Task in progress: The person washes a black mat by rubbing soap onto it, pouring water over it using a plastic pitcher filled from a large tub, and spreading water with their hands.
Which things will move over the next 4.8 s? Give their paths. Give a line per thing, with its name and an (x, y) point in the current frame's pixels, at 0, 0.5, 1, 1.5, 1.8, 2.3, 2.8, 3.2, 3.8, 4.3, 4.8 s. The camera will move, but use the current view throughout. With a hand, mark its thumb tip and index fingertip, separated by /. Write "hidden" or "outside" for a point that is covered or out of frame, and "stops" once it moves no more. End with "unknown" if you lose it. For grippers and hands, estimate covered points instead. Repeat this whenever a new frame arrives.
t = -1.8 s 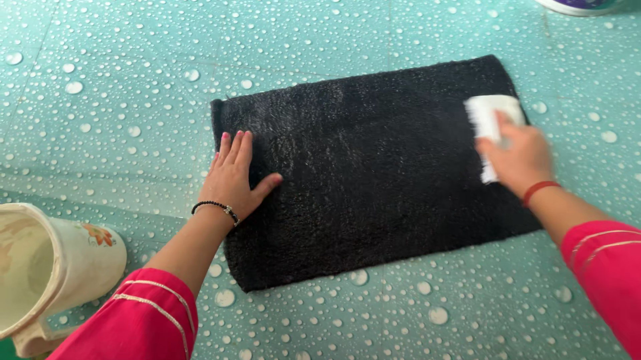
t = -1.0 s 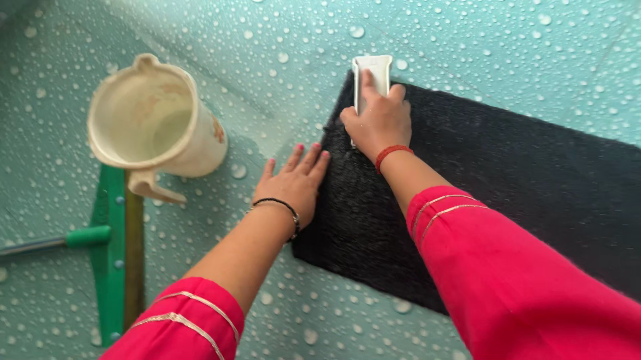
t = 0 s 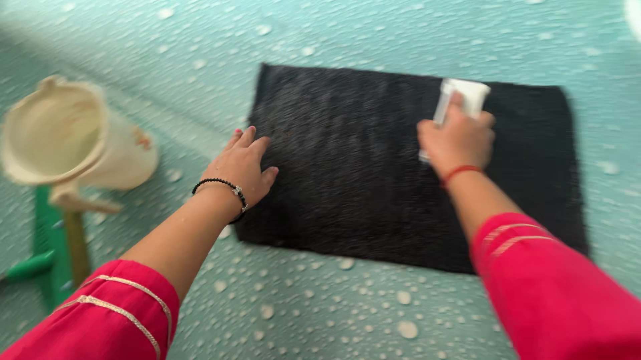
black mat: (411, 168) (411, 168) (411, 168) (411, 168) (411, 168) (411, 168) (411, 168) (411, 168) (411, 168) (411, 168) (381, 214)
white scrub brush: (456, 115) (293, 164) (461, 153) (309, 137) (251, 195) (461, 139) (350, 123) (250, 203) (450, 132) (268, 124) (305, 237)
left hand: (272, 171)/(264, 140) (271, 154)/(245, 122) (284, 168)/(270, 137) (253, 172)/(226, 138) (248, 173)/(218, 141) (251, 173)/(230, 144) (236, 176)/(212, 150) (229, 175)/(206, 149) (254, 173)/(233, 143) (234, 181)/(212, 149) (230, 125)/(237, 135)
right hand: (426, 125)/(455, 96) (299, 201)/(285, 163) (439, 165)/(461, 132) (301, 170)/(303, 133) (257, 231)/(241, 197) (443, 153)/(461, 119) (333, 148)/(341, 115) (263, 239)/(244, 198) (426, 136)/(458, 111) (256, 153)/(259, 118) (328, 274)/(294, 235)

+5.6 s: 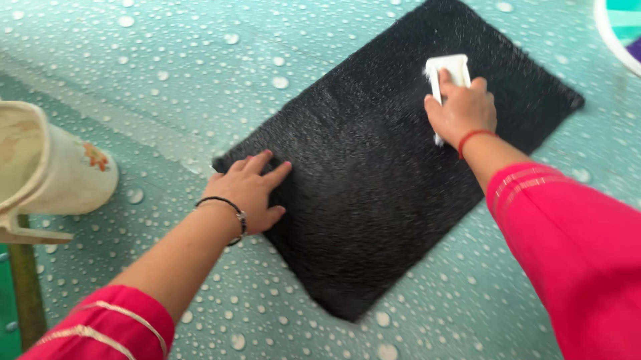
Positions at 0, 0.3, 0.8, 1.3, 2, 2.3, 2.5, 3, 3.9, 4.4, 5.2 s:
black mat: (396, 155) (368, 153) (279, 175) (274, 163) (332, 121) (331, 121) (338, 125) (348, 133) (316, 150) (344, 152) (337, 160)
white scrub brush: (448, 92) (370, 75) (207, 206) (284, 201) (359, 116) (447, 107) (540, 140) (420, 112) (468, 120) (163, 136) (512, 166)
left hand: (279, 213)/(285, 165) (268, 208)/(268, 191) (205, 157)/(204, 149) (197, 178)/(171, 160) (372, 203)/(372, 210) (379, 192)/(373, 211) (275, 155)/(260, 149) (200, 197)/(177, 186) (207, 196)/(181, 181) (198, 170)/(185, 155) (264, 165)/(255, 142)
right hand: (429, 102)/(438, 76) (370, 88)/(378, 66) (278, 220)/(237, 201) (337, 215)/(304, 193) (361, 129)/(363, 93) (440, 138)/(445, 105) (514, 139)/(542, 115) (406, 126)/(426, 85) (453, 130)/(477, 95) (243, 152)/(251, 127) (501, 188)/(519, 150)

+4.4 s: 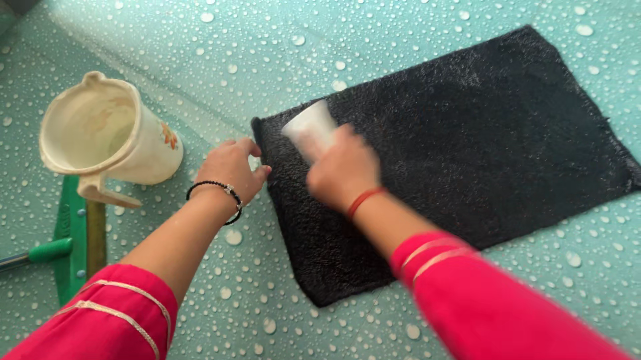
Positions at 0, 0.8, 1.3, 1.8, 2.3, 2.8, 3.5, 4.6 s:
black mat: (441, 165) (433, 173) (442, 152) stops
white scrub brush: (316, 135) (605, 193) outside stops
left hand: (266, 171)/(254, 154) (331, 170)/(322, 147) (350, 197)/(319, 137) (327, 231)/(308, 134) (334, 227)/(301, 136) (327, 227)/(292, 132) (316, 215)/(283, 130) (249, 153)/(239, 118)
right hand: (313, 157)/(323, 131) (575, 215)/(598, 177) (409, 147)/(440, 117) (472, 124)/(485, 101) (312, 180)/(307, 137) (496, 87)/(525, 61) (550, 156)/(580, 128) (449, 134)/(463, 116)

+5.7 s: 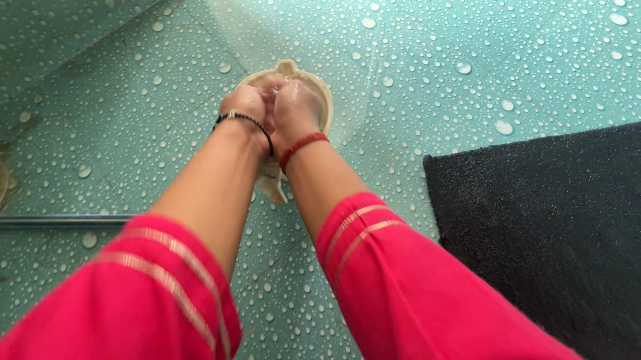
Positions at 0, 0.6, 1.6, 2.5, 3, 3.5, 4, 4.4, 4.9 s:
left hand: (266, 88)/(275, 84) (492, 7)/(518, 17) (296, 82)/(304, 68) (245, 92)/(259, 83) (457, 88)/(492, 87) (508, 240)/(499, 192) (505, 259)/(465, 169) (502, 264)/(458, 170) (493, 261)/(455, 169)
right hand: (281, 86)/(269, 81) (593, 48)/(612, 41) (333, 63)/(326, 50) (295, 78)/(285, 74) (552, 101)/(562, 107) (577, 252)/(585, 220) (525, 199)/(553, 166) (555, 195)/(569, 163) (638, 206)/outside

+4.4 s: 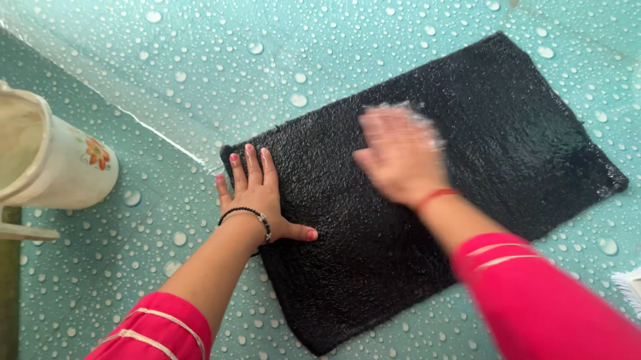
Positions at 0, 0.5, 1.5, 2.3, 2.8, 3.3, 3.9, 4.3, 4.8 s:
black mat: (416, 188) (416, 188) (416, 188) (416, 188) (403, 264) (425, 247) (484, 66) (447, 111) (418, 145)
left hand: (317, 243)/(258, 149) (311, 242)/(257, 148) (299, 234)/(276, 141) (400, 216)/(406, 153) (359, 218)/(374, 180) (311, 206)/(322, 186) (312, 35)/(323, 8) unknown
right hand: (356, 150)/(368, 108) (444, 134)/(471, 118) (510, 180)/(553, 161) (507, 344)/(533, 327) (503, 290)/(540, 202) (496, 280)/(520, 262) outside (590, 283)/(597, 283) (313, 141)/(307, 147)

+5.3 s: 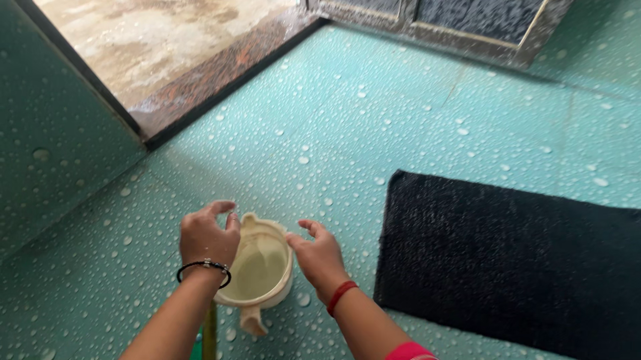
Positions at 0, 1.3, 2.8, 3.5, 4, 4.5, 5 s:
left hand: (234, 217)/(230, 208) (323, 184)/(321, 190) (413, 219)/(416, 222) (394, 246)/(386, 209) (393, 264)/(386, 208) (388, 269)/(384, 209) unknown
right hand: (289, 234)/(300, 225) (383, 193)/(376, 190) (453, 220)/(452, 224) (504, 205)/(537, 201) (450, 255)/(445, 230) (516, 205)/(549, 203) (416, 211)/(417, 190)

